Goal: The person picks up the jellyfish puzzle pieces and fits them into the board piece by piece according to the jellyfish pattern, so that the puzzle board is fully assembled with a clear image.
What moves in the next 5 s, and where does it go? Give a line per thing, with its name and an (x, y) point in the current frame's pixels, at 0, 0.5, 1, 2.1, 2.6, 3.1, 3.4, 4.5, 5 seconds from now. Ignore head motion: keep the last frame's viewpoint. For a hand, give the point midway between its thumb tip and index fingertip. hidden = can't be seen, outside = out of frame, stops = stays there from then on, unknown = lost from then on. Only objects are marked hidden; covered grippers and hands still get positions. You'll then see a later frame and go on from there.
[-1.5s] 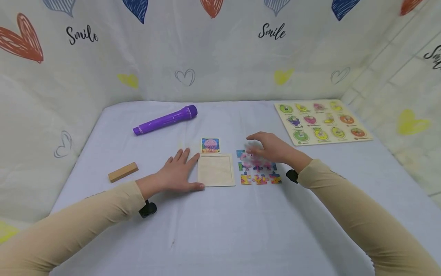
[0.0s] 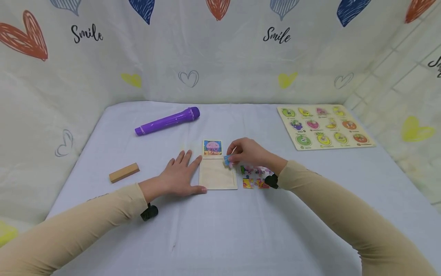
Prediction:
blue corner puzzle piece: (227, 161) (208, 164) stops
pink jellyfish head puzzle piece: (256, 158) (256, 158) (256, 158) (256, 158) (256, 158) (255, 158) (245, 156) (215, 163) (216, 163)
right hand: (234, 159) (215, 162) (216, 163) (229, 160) (265, 153) (263, 158) (254, 155) (224, 162) (223, 162)

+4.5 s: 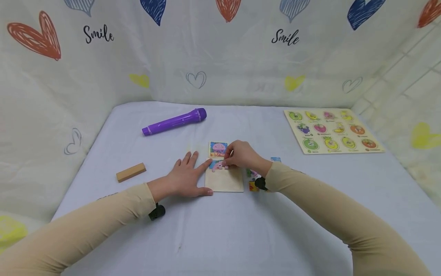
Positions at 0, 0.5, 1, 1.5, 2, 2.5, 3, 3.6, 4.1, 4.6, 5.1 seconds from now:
blue and pink corner puzzle piece: (276, 159) (276, 159) (276, 159) (276, 159) (276, 161) (276, 159) (266, 156) (237, 164) (234, 165) stops
right hand: (230, 163) (230, 163) (245, 157) (280, 155) (280, 162) (280, 161) (273, 157) (245, 162) (241, 164) stops

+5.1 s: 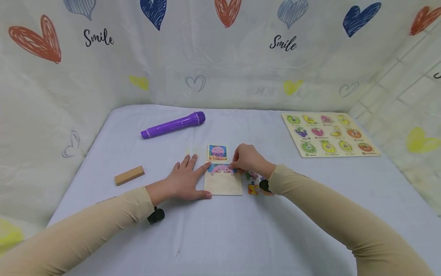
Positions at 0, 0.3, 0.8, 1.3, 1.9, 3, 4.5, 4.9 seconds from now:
green and pink edge puzzle piece: (250, 176) (250, 176) (250, 176) (251, 176) (249, 175) (213, 176) stops
right hand: (237, 167) (237, 167) (255, 164) (259, 177) (257, 174) (221, 175) (221, 175) (232, 170)

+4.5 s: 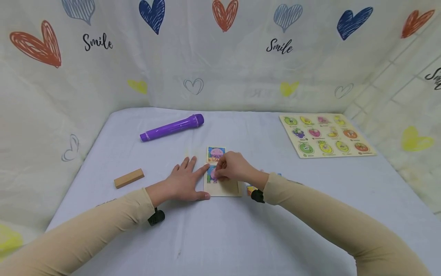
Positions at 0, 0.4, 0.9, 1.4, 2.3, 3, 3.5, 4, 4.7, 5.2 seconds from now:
pink jellyfish body puzzle piece: (263, 178) (263, 178) (263, 178) (263, 176) (243, 172) (222, 178) stops
right hand: (221, 176) (231, 171) (268, 167) (268, 176) (249, 170) (229, 176) (229, 176) (227, 175) (227, 175) (236, 171)

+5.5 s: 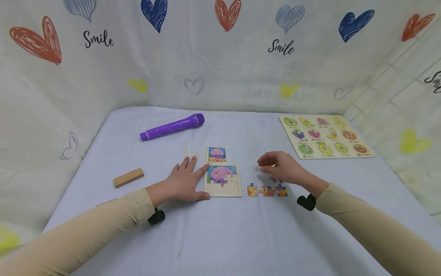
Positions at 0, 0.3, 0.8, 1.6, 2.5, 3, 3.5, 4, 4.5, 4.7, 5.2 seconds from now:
pink and teal edge puzzle piece: (277, 179) (277, 179) (276, 177) (238, 175) (233, 178) stops
right hand: (265, 168) (283, 174) (284, 177) (249, 172) (240, 176) (239, 175) (238, 176) (240, 178) (251, 177) (258, 183) (257, 190)

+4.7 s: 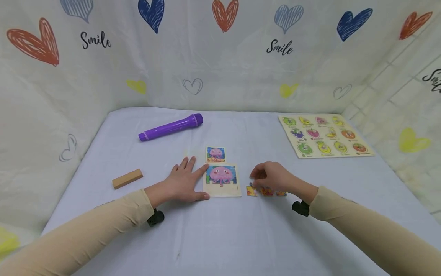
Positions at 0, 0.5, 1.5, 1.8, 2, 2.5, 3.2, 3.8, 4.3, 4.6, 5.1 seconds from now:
yellow and orange corner puzzle piece: (251, 191) (251, 190) (232, 187) (216, 185) (212, 188) stops
right hand: (257, 183) (256, 190) (239, 184) (225, 183) (219, 186) (218, 187) (218, 183) (217, 182) (217, 184) (217, 185) (247, 174)

